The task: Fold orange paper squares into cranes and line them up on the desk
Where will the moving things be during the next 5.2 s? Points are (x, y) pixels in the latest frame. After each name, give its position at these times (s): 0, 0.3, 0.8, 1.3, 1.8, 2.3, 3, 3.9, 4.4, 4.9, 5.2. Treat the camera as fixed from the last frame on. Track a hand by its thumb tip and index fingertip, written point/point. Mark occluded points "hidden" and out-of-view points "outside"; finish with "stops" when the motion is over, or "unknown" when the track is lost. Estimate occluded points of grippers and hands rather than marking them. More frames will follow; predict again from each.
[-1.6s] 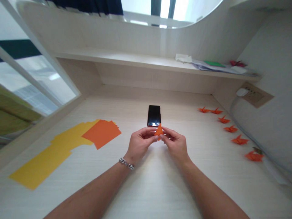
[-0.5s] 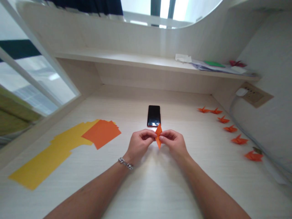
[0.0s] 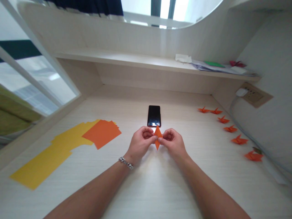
partly folded orange paper crane: (158, 137) (158, 137) (158, 136) (158, 129) (159, 134) (160, 133) (158, 138) (155, 140) (157, 136) stops
left hand: (159, 138)/(153, 133) (159, 137)/(152, 132) (159, 137)/(152, 131) (160, 137)/(162, 136) (158, 135)/(156, 133) (159, 137)/(159, 134) (159, 137)/(154, 134) (159, 137)/(155, 131) (156, 133)/(153, 131) (160, 137)/(157, 135) (159, 138)/(157, 134)
right hand: (158, 139)/(165, 137) (159, 136)/(164, 136) (157, 139)/(161, 134) (160, 135)/(156, 132) (161, 134)/(159, 130) (161, 136)/(162, 132) (159, 137)/(163, 135) (157, 140)/(160, 134) (159, 137)/(161, 132) (160, 138)/(159, 135) (160, 137)/(159, 134)

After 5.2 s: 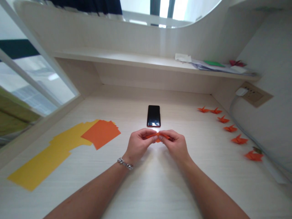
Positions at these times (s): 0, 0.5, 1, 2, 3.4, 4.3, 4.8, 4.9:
partly folded orange paper crane: (158, 137) (158, 138) (159, 141) (159, 142) (159, 142) (158, 130) (158, 136) (159, 138)

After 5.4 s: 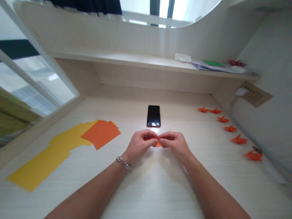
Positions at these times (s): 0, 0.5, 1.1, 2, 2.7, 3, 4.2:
left hand: (158, 141)/(159, 139) (159, 141)/(159, 140) (160, 140)/(158, 136) (159, 142)/(161, 140) (159, 137)/(157, 131) (159, 139)/(158, 135) (159, 138)/(158, 134)
right hand: (160, 140)/(158, 138) (160, 139)/(159, 139) (160, 140)/(158, 140) (162, 138)/(161, 139) (157, 140)/(157, 139) (161, 135)/(162, 132) (161, 138)/(159, 135)

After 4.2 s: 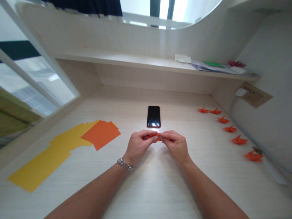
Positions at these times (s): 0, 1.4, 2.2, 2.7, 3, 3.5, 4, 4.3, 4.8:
partly folded orange paper crane: (158, 137) (159, 143) (160, 143) (157, 143) (158, 143) (158, 143) (159, 144) (160, 143) (157, 135)
left hand: (159, 138)/(158, 134) (159, 142)/(159, 141) (158, 142)/(159, 141) (156, 140)/(160, 139) (159, 141)/(158, 139) (159, 142)/(157, 139) (160, 141)/(157, 137) (159, 141)/(155, 136) (153, 135)/(152, 133)
right hand: (161, 138)/(159, 136) (160, 143)/(159, 140) (160, 139)/(159, 139) (159, 140)/(159, 140) (159, 141)/(158, 141) (159, 141)/(162, 138) (159, 141)/(163, 137) (161, 139)/(164, 135) (167, 133)/(164, 131)

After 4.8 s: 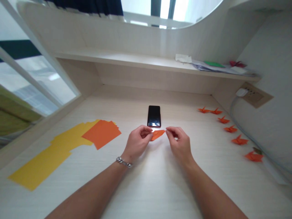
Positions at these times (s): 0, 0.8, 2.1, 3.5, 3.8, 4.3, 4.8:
partly folded orange paper crane: (157, 134) (158, 139) (159, 141) (159, 133) (159, 132) (159, 130) (158, 130)
left hand: (154, 135)/(152, 133) (159, 138)/(159, 138) (159, 140)/(158, 136) (160, 139)/(160, 137) (158, 136)/(158, 136) stops
right hand: (167, 133)/(165, 130) (158, 139)/(157, 138) (160, 140)/(158, 139) (164, 133)/(163, 133) (162, 134)/(161, 131) stops

